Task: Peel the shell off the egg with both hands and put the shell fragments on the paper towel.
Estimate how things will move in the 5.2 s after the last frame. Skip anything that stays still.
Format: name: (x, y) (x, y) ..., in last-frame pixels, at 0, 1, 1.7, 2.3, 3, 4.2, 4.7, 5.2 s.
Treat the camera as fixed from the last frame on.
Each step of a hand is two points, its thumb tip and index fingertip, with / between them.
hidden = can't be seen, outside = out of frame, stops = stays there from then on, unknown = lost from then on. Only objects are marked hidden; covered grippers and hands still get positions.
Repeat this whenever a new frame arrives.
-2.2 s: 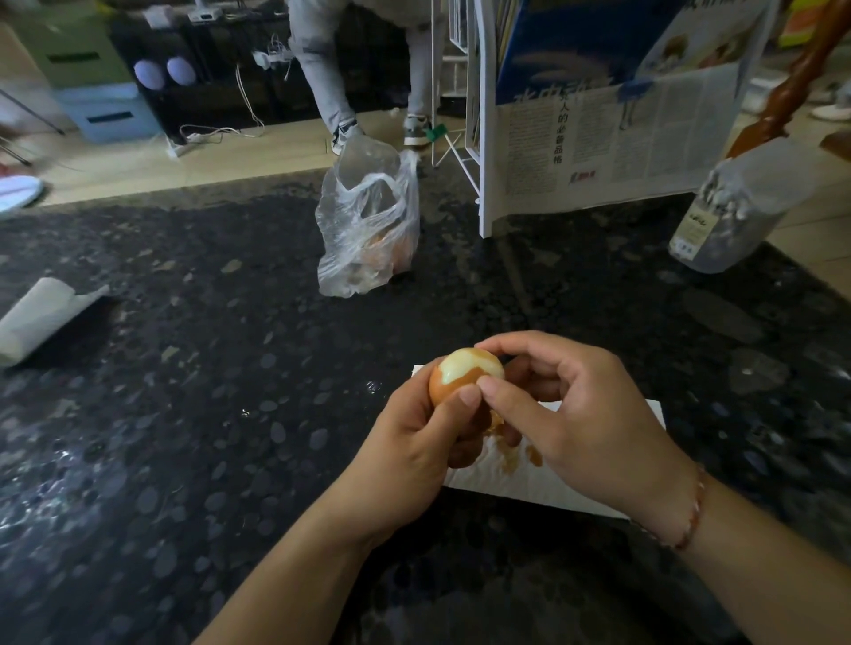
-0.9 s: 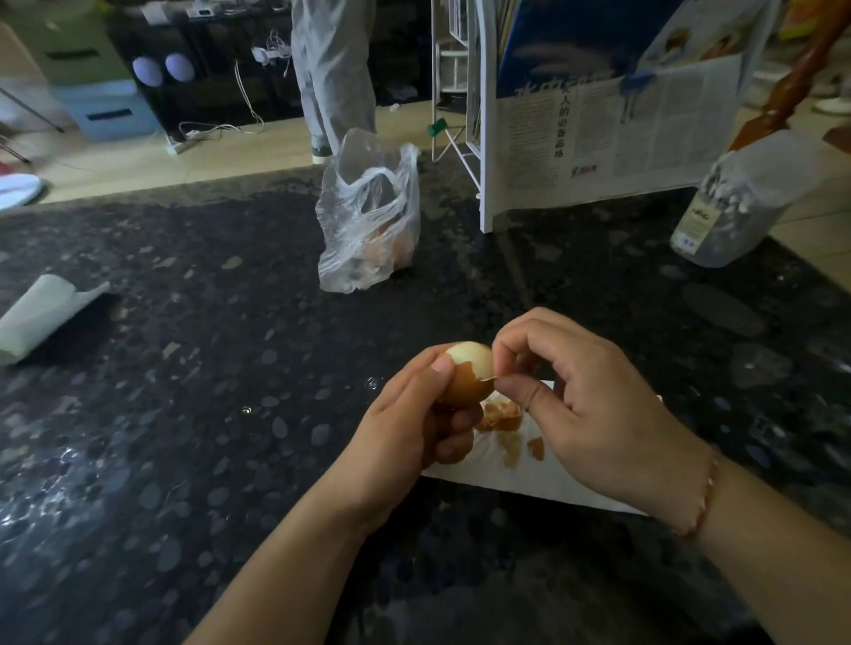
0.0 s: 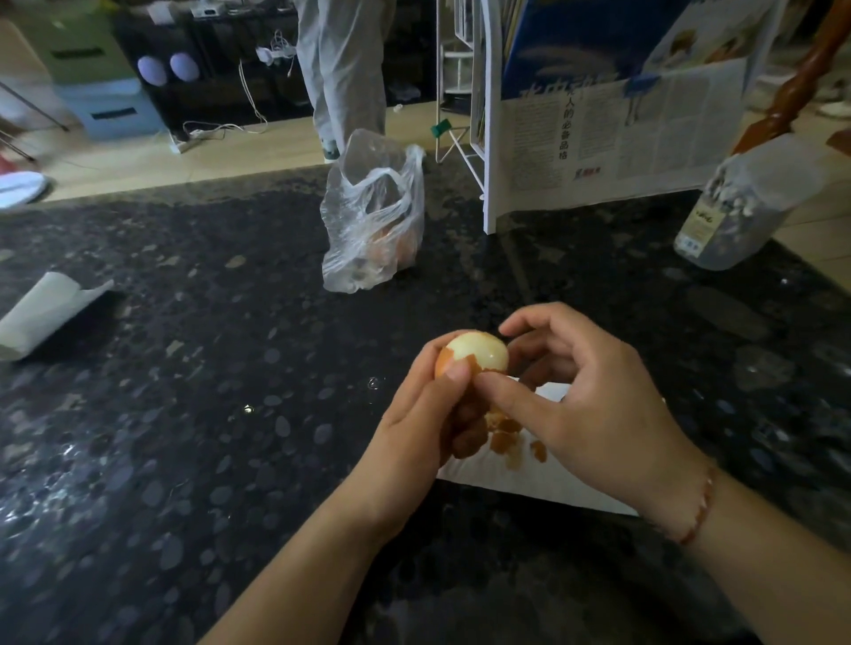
boiled egg: (472, 359) (470, 363) (471, 366) (451, 357) (466, 368) (475, 374) (457, 354) (437, 349)
left hand: (469, 366)/(504, 353) (466, 360)/(506, 368) (493, 383)/(492, 337) (446, 356)/(478, 354) (491, 394)/(470, 349) (488, 398)/(477, 349) (445, 363)/(480, 331) (429, 339)/(463, 333)
right hand: (476, 380)/(492, 336) (484, 371)/(479, 336) (491, 378)/(488, 373) (501, 375)/(494, 374) (496, 370)/(485, 368) (516, 363)/(503, 372) (525, 360)/(508, 370) (527, 365)/(515, 382)

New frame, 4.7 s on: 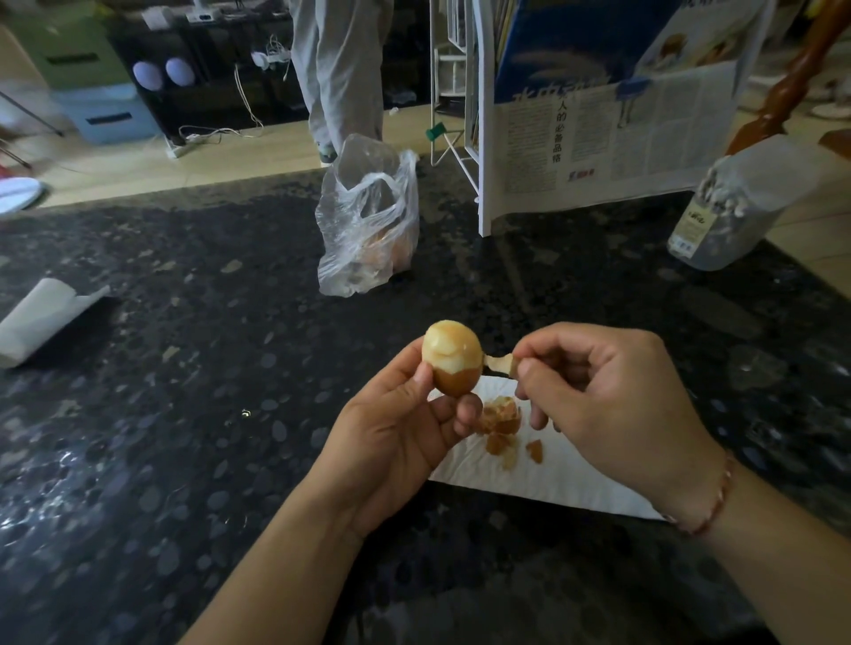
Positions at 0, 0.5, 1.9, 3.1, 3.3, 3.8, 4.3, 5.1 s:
boiled egg: (452, 356) (432, 352) (462, 378) (459, 359) (449, 356) (463, 367) (473, 373) (451, 362)
left hand: (440, 366)/(474, 334) (423, 343)/(457, 336) (490, 413)/(446, 370) (445, 365)/(459, 321) (437, 366)/(451, 320) (457, 377)/(466, 329) (481, 399)/(473, 342) (453, 381)/(454, 331)
right hand: (519, 362)/(502, 372) (521, 367)/(509, 384) (487, 380)/(482, 395) (520, 351)/(510, 379) (525, 348)/(517, 376) (481, 374)/(482, 359) (505, 368)/(490, 336) (502, 373)/(489, 382)

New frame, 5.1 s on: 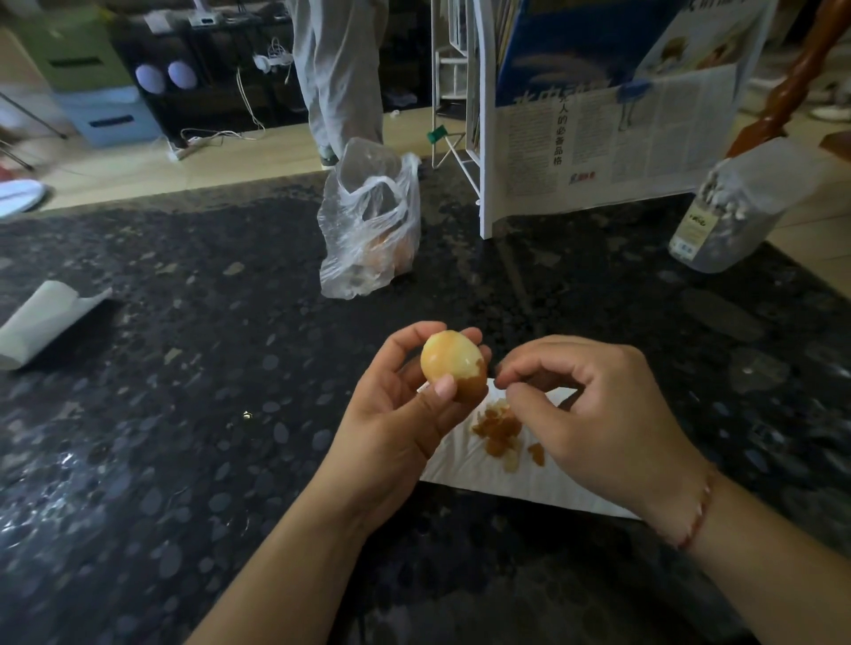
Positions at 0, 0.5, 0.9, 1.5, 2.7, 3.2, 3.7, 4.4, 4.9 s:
boiled egg: (453, 364) (463, 374) (470, 386) (471, 380) (448, 361) (462, 367) (477, 386) (445, 353) (467, 375)
left hand: (455, 383)/(456, 333) (483, 407)/(470, 341) (496, 425)/(476, 361) (495, 410)/(479, 341) (444, 365)/(466, 335) (474, 387)/(469, 338) (497, 431)/(480, 361) (436, 372)/(445, 312) (486, 401)/(473, 345)
right hand: (504, 375)/(491, 384) (495, 377)/(477, 378) (499, 383)/(488, 389) (500, 376)/(486, 383) (507, 369)/(496, 392) (490, 377)/(480, 382) (504, 386)/(491, 396) (520, 359)/(521, 400) (486, 378)/(487, 376)

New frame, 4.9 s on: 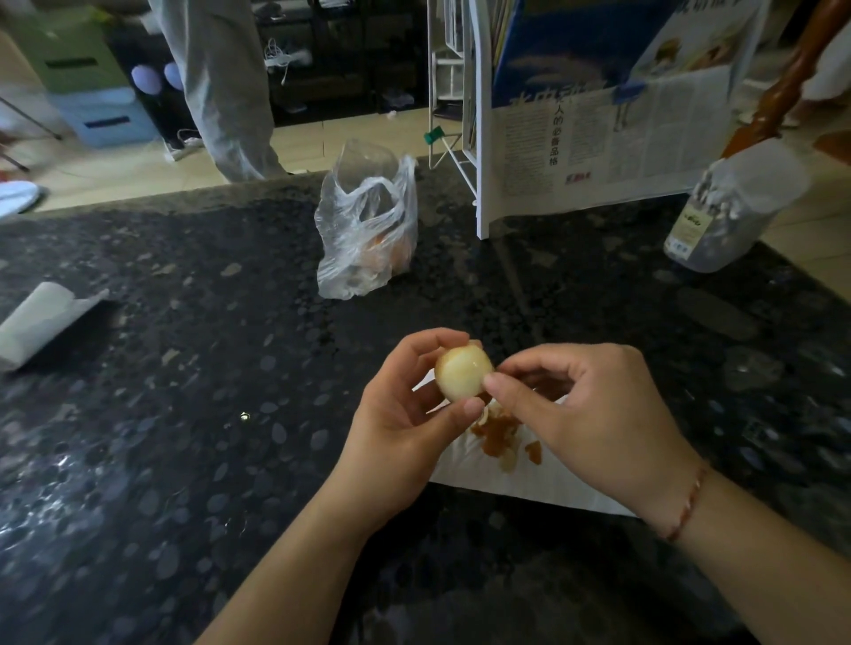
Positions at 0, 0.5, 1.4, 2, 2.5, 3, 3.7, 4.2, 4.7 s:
boiled egg: (464, 374) (472, 386) (472, 386) (468, 382) (457, 378) (462, 392) (451, 379) (454, 388) (454, 371)
left hand: (483, 400)/(470, 344) (500, 425)/(481, 353) (500, 427)/(477, 349) (497, 416)/(471, 339) (487, 403)/(460, 346) (479, 397)/(477, 356) (477, 399)/(455, 352) (495, 420)/(462, 366) (481, 392)/(456, 335)
right hand: (483, 376)/(484, 375) (501, 383)/(477, 371) (498, 387)/(482, 326) (509, 369)/(493, 358) (481, 390)/(470, 353) (484, 395)/(489, 399) (495, 375)/(486, 384) (473, 406)/(477, 400) (504, 378)/(495, 383)

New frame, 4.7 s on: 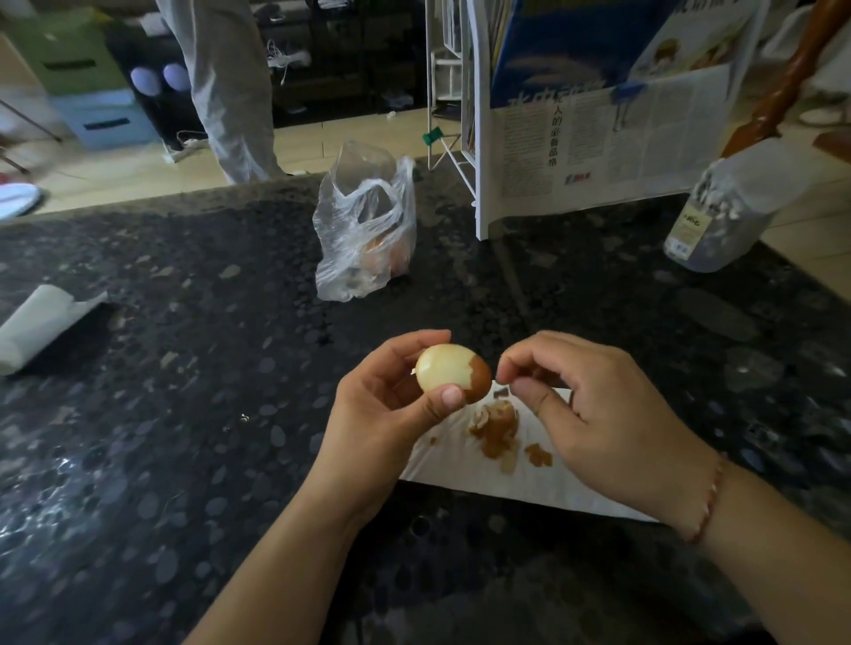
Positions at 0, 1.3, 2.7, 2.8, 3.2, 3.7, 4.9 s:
boiled egg: (452, 374) (461, 392) (453, 382) (455, 383) (465, 390) (454, 374) (462, 387)
left hand: (480, 395)/(454, 338) (497, 426)/(461, 359) (495, 418)/(457, 350) (500, 420)/(457, 351) (501, 426)/(463, 362) (460, 380)/(447, 338) (471, 400)/(466, 348)
right hand: (502, 380)/(494, 386) (490, 400)/(471, 339) (487, 385)/(474, 354) (492, 384)/(474, 354) (499, 384)/(479, 348) (510, 383)/(491, 381) (488, 377)/(477, 373)

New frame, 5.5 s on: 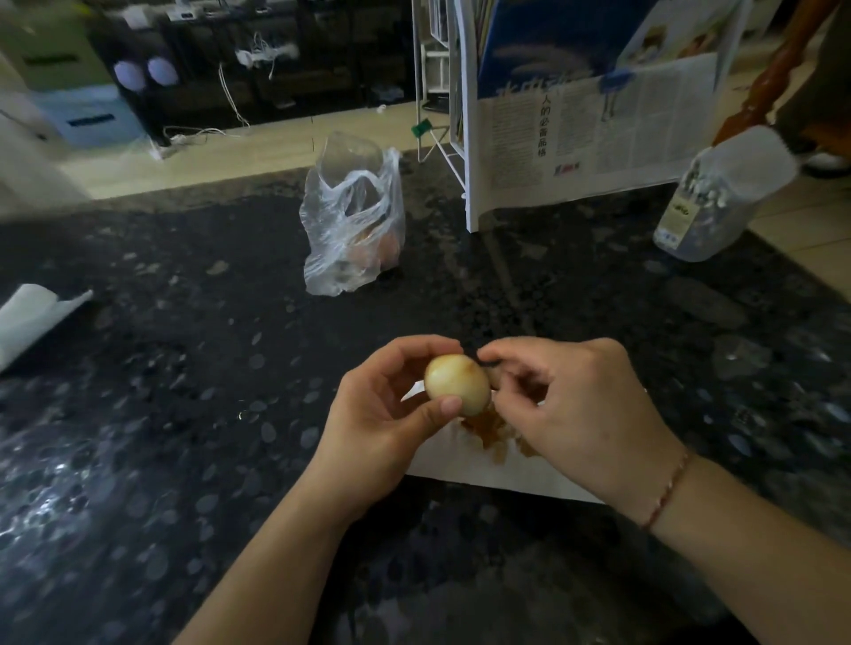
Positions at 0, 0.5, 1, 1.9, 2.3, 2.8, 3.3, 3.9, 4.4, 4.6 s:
boiled egg: (457, 384) (443, 369) (434, 359) (444, 370) (428, 347) (446, 371) (448, 379) stops
left hand: (463, 396)/(458, 346) (435, 384)/(445, 332) (411, 354)/(435, 317) (418, 343)/(452, 345) (427, 359)/(439, 326) (456, 372)/(463, 360) (466, 380)/(456, 376) (454, 383)/(455, 368) (436, 366)/(464, 364) (429, 361)/(469, 367)
right hand: (495, 374)/(474, 348) (504, 356)/(495, 352) (484, 371)/(469, 339) (479, 374)/(490, 370) (510, 350)/(494, 350) (461, 395)/(458, 358) (484, 381)/(470, 356) (509, 365)/(493, 356) (473, 390)/(460, 342) (468, 397)/(455, 352)

